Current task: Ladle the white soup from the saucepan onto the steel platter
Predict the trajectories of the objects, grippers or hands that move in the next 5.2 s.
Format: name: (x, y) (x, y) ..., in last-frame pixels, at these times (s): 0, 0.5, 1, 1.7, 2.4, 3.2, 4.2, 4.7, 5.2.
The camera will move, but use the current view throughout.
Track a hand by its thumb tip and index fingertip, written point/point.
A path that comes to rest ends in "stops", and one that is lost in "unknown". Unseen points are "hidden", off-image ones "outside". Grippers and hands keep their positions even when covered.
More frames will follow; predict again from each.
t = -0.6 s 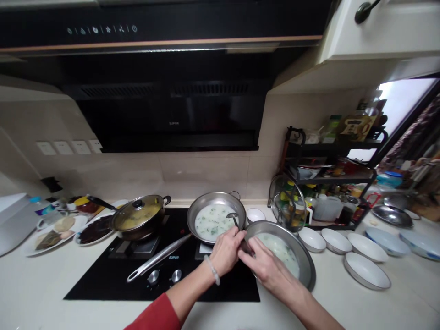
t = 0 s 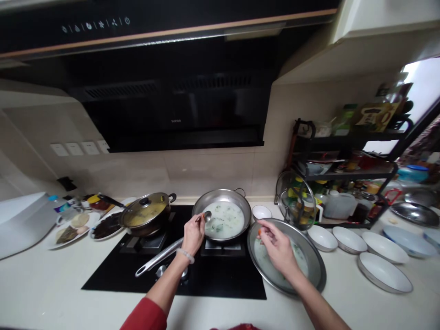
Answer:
steel ladle: (202, 217) (205, 224) (204, 223) (214, 222) (257, 245) (214, 221) (207, 222) (210, 221) (213, 222)
left hand: (203, 216)/(206, 215) (204, 221)/(208, 225) (199, 221)/(202, 220) (209, 218)/(210, 218) (258, 247)/(262, 250) (216, 219)/(216, 223) (196, 236)/(204, 226) (206, 224)/(205, 226) (205, 224)/(203, 224)
right hand: (261, 230)/(258, 222) (284, 238)/(283, 232) (294, 243)/(293, 237) (299, 245)/(297, 240) (310, 252)/(308, 246) (307, 252)/(304, 247) (298, 252)/(294, 246) stops

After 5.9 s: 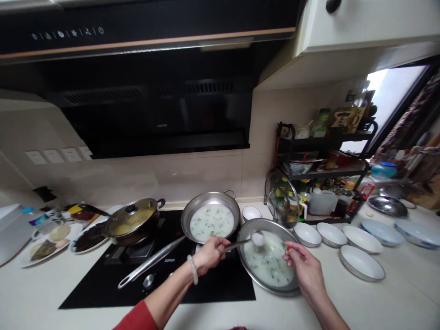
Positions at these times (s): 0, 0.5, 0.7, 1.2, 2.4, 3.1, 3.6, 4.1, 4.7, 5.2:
steel ladle: (241, 243) (248, 245) (224, 224) (195, 228) (203, 226) (236, 240) (240, 243) (198, 225) (201, 231) (200, 232)
left hand: (229, 245)/(230, 246) (234, 260)/(241, 252) (214, 234)/(217, 229) (186, 235)/(192, 232) (196, 227)/(195, 229) (224, 243)/(227, 243) (227, 256)/(235, 247) (188, 233)/(193, 230) (193, 233)/(193, 235) (192, 233)/(191, 234)

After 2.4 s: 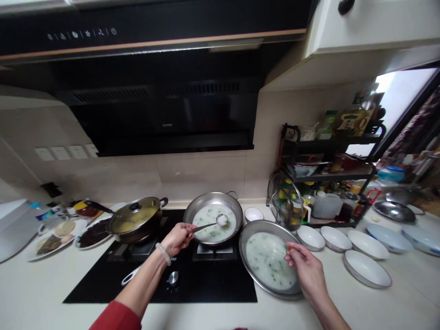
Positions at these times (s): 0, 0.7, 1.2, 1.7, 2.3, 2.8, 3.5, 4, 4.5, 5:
steel ladle: (206, 225) (238, 241) (243, 245) (201, 225) (203, 231) (203, 232) (210, 226) (241, 245) (226, 233) (213, 222)
left hand: (199, 226)/(197, 228) (227, 243)/(229, 243) (230, 257)/(237, 249) (191, 233)/(196, 230) (196, 233)/(195, 234) (195, 233)/(194, 233) (203, 227)/(202, 228) (232, 244)/(231, 246) unknown
right hand: (289, 248)/(287, 244) (295, 248)/(294, 244) (296, 250)/(295, 245) (291, 249)/(289, 245) (290, 249)/(288, 245) (288, 248)/(286, 244) (289, 248)/(287, 244) (295, 249)/(293, 245) stops

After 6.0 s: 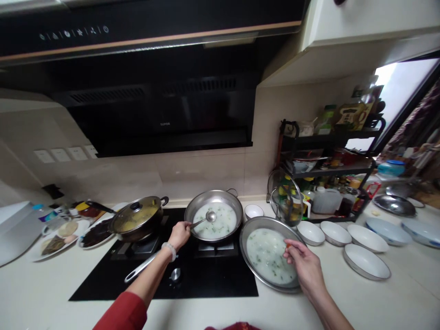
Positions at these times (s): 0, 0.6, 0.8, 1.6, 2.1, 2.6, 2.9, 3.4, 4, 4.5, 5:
steel ladle: (199, 222) (206, 226) (206, 225) (205, 228) (210, 230) (205, 223) (201, 227) (207, 227) (204, 226) (207, 228) (203, 223)
left hand: (188, 227)/(193, 225) (199, 226)/(198, 227) (197, 225)/(198, 226) (201, 226)/(200, 229) (207, 227)/(205, 229) (199, 224)/(198, 225) (195, 227)/(196, 226) (202, 227)/(200, 227) (198, 226)/(198, 226) (200, 228)/(200, 228) (198, 225)/(197, 225)

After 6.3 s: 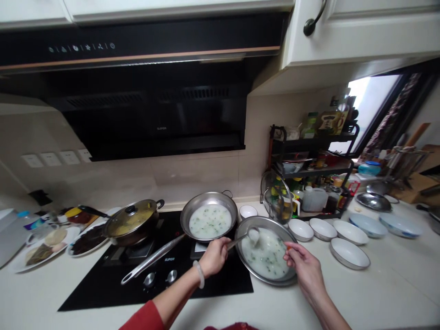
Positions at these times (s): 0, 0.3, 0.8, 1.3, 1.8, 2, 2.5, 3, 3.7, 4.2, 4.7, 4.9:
steel ladle: (239, 240) (245, 246) (200, 221) (198, 229) (197, 225) (198, 226) (198, 224) (209, 223) (236, 238) (239, 238) (197, 223) (190, 227)
left hand: (230, 247)/(234, 245) (233, 264)/(242, 251) (191, 230)/(195, 225) (191, 233)/(194, 232) (189, 230)/(191, 229) (189, 231)/(189, 229) (190, 227)/(190, 227) (201, 225)/(201, 225) (229, 243)/(232, 242) (230, 247)/(233, 242) (189, 230)/(191, 227) (182, 235)/(186, 232)
right hand: (286, 247)/(286, 243) (286, 247)/(286, 243) (280, 244)/(280, 240) (278, 242)/(278, 238) (277, 241)/(277, 238) (277, 241)/(276, 237) (274, 239)/(273, 235) (273, 238)/(271, 235) (268, 260)/(265, 259) (258, 270)/(255, 275) stops

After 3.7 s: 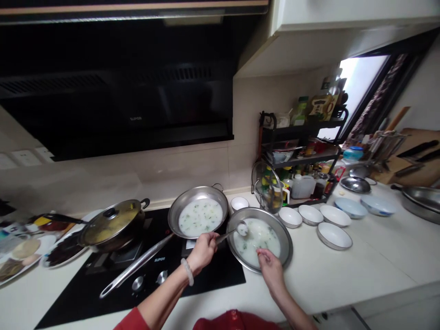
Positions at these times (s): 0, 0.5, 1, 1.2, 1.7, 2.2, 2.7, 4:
steel ladle: (227, 235) (229, 234) (184, 222) (177, 227) (181, 233) (179, 228) (182, 228) (216, 230)
left hand: (220, 240)/(222, 238) (220, 245)/(224, 238) (176, 231)/(179, 227) (168, 236)/(174, 232) (172, 240)/(176, 237) (169, 235)/(172, 233) (171, 236)/(172, 234) (205, 233)/(206, 232)
right hand: (259, 253)/(256, 252) (250, 263)/(247, 267) (248, 265)/(247, 269) (248, 265)/(247, 268) (248, 265)/(247, 268) (247, 265)/(247, 267) (247, 265)/(247, 268) (282, 249)/(285, 237)

